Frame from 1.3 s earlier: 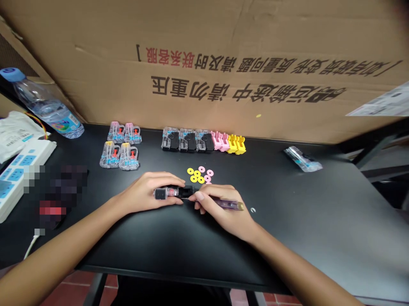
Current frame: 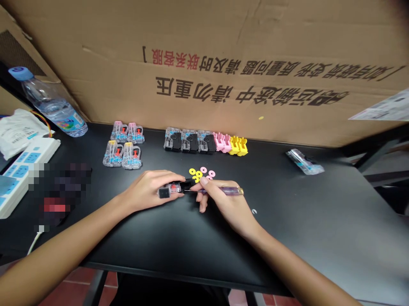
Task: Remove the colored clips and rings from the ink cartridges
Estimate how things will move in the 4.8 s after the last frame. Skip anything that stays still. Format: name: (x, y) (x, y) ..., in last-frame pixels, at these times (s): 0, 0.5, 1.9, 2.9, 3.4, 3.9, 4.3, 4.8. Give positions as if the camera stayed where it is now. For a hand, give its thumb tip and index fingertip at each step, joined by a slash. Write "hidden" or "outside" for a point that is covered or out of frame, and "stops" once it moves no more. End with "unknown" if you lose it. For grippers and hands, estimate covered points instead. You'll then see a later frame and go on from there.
purple screwdriver with gold cap: (219, 191) (216, 193) (212, 186) (214, 189) (214, 191) (213, 189) (213, 183) (216, 187)
clear ink cartridge: (169, 191) (169, 191) (168, 188) (167, 189) (167, 190) (167, 189) (169, 187) (162, 177)
black plastic clip: (187, 185) (186, 185) (185, 184) (185, 186) (185, 186) (185, 186) (185, 179) (183, 172)
left hand: (182, 195)/(188, 181) (181, 195)/(187, 184) (180, 194)/(184, 181) (180, 195)/(186, 182) (179, 195)/(186, 182) (180, 196)/(189, 181) (181, 190)/(190, 173) (181, 186)/(177, 161)
right hand: (198, 175)/(190, 191) (194, 180)/(189, 194) (194, 185)/(190, 186) (197, 186)/(192, 188) (195, 189)/(191, 189) (197, 186)/(192, 189) (199, 177)/(193, 183) (198, 181)/(194, 185)

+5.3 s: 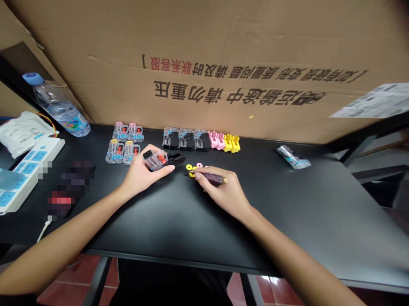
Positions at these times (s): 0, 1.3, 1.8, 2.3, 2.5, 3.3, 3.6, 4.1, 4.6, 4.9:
purple screwdriver with gold cap: (208, 177) (211, 189) (211, 191) (252, 162) (253, 161) (259, 158) (253, 159) (247, 162) (225, 175) (205, 200)
clear ink cartridge: (155, 160) (180, 177) (177, 173) (156, 158) (157, 159) (153, 150) (153, 140) stops
black plastic clip: (176, 160) (189, 187) (191, 185) (234, 163) stops
clear ink cartridge: (169, 137) (169, 137) (169, 137) (169, 137) (169, 137) (169, 137) (169, 137) (168, 144) (168, 164) (177, 175)
black plastic clip: (174, 141) (174, 141) (174, 141) (174, 141) (174, 141) (174, 141) (174, 141) (173, 149) (174, 167) (181, 182)
left hand: (174, 166)/(162, 159) (183, 186)/(186, 177) (178, 182)/(179, 176) (161, 159)/(164, 147) (164, 163)/(165, 148) (156, 160)/(158, 149) (160, 161)/(156, 138) (164, 161)/(173, 152) (170, 176)/(174, 150) (178, 190)/(185, 158)
right hand: (197, 173)/(192, 174) (192, 183)/(190, 183) (195, 182)/(190, 182) (242, 160)/(238, 161) (243, 160)/(241, 160) (247, 151)/(242, 152) (241, 153)/(236, 154) (234, 155)/(230, 155) (213, 167)/(208, 161) (192, 189)/(184, 182)

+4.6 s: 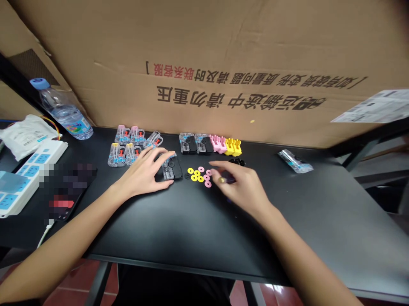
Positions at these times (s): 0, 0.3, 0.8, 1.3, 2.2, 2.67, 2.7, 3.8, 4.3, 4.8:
purple screwdriver with gold cap: (227, 179) (208, 205) (214, 197) (221, 181) (216, 195) (212, 189) (212, 189) (217, 180) (212, 196) (210, 197)
clear ink cartridge: (169, 167) (179, 179) (167, 179) (168, 182) (171, 184) (171, 187) (171, 187) (171, 182) (173, 183) (177, 174)
black plastic clip: (176, 171) (184, 187) (189, 185) (185, 191) (188, 196) (189, 196) (189, 195) (188, 191) (191, 185) (185, 188)
left hand: (171, 180)/(175, 154) (180, 194)/(187, 162) (181, 191)/(182, 178) (179, 195)/(174, 185) (182, 199)/(184, 185) (182, 200)/(184, 187) (182, 200)/(184, 188) (179, 197)/(183, 183) (183, 192)/(183, 178) (180, 182)/(181, 176)
right hand: (215, 171)/(209, 165) (194, 193)/(186, 186) (195, 193)/(193, 182) (212, 174)/(204, 172) (206, 183)/(196, 192) (196, 184)/(194, 192) (195, 184)/(194, 192) (210, 171)/(201, 179) (193, 194)/(191, 184) (197, 191)/(187, 189)

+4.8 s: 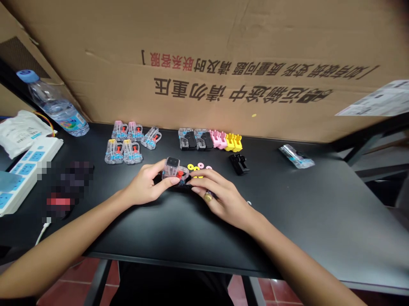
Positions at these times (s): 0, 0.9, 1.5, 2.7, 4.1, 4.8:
purple screwdriver with gold cap: (210, 194) (214, 198) (242, 161) (206, 182) (201, 183) (199, 169)
clear ink cartridge: (175, 172) (180, 182) (154, 159) (148, 164) (142, 152) (142, 152)
black plastic clip: (184, 185) (193, 194) (225, 158) (232, 161) stops
left hand: (179, 179)/(179, 173) (182, 187)/(185, 181) (161, 159)/(162, 141) (150, 163)/(154, 163) (152, 155)/(155, 146) (157, 159)/(161, 152)
right hand: (197, 188)/(186, 186) (196, 185)/(192, 190) (232, 157)/(235, 164) (202, 177)/(188, 172) (197, 176)/(188, 170) (195, 164)/(190, 149)

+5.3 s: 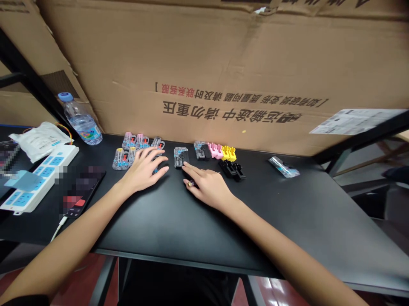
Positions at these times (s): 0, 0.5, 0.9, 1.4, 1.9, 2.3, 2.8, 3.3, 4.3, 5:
purple screwdriver with gold cap: (192, 183) (204, 197) (204, 197) (203, 197) (205, 198) (205, 195) (208, 195) (208, 200) (214, 203) (216, 200)
clear ink cartridge with black clip: (181, 157) (175, 179) (176, 178) (175, 178) (175, 177) (175, 176) (174, 176) (175, 177) (187, 189) (178, 189)
small black ring: hidden hidden hidden hidden hidden hidden (193, 189) (192, 190) (195, 176) (195, 176)
left hand: (166, 168)/(168, 161) (174, 186)/(179, 169) (174, 186)/(176, 170) (173, 186)/(174, 170) (173, 186)/(174, 169) (173, 185)/(175, 168) (173, 185)/(175, 169) (172, 184)/(175, 169) (180, 193)/(186, 186) (179, 193)/(174, 189)
right hand: (187, 179)/(182, 168) (199, 188)/(187, 184) (196, 189)/(186, 185) (198, 190)/(187, 185) (197, 187)/(188, 184) (200, 187)/(190, 185) (205, 187)/(195, 188) (205, 194)/(193, 193) (193, 198)/(192, 188) (197, 195)/(197, 188)

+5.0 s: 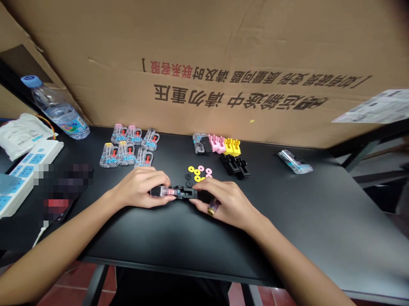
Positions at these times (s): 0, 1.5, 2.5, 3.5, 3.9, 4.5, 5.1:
purple screwdriver with gold cap: (214, 205) (212, 202) (216, 198) (216, 187) (225, 194) (221, 187) (216, 186)
left hand: (173, 196)/(167, 190) (174, 194)/(167, 187) (178, 191)/(173, 184) (184, 203)/(180, 182) (184, 204)/(186, 189) stops
right hand: (193, 198)/(193, 190) (193, 196)/(194, 187) (203, 187)/(197, 181) (211, 184)/(199, 180) (228, 178)/(206, 186) (204, 183)/(202, 189) (201, 183)/(200, 190)

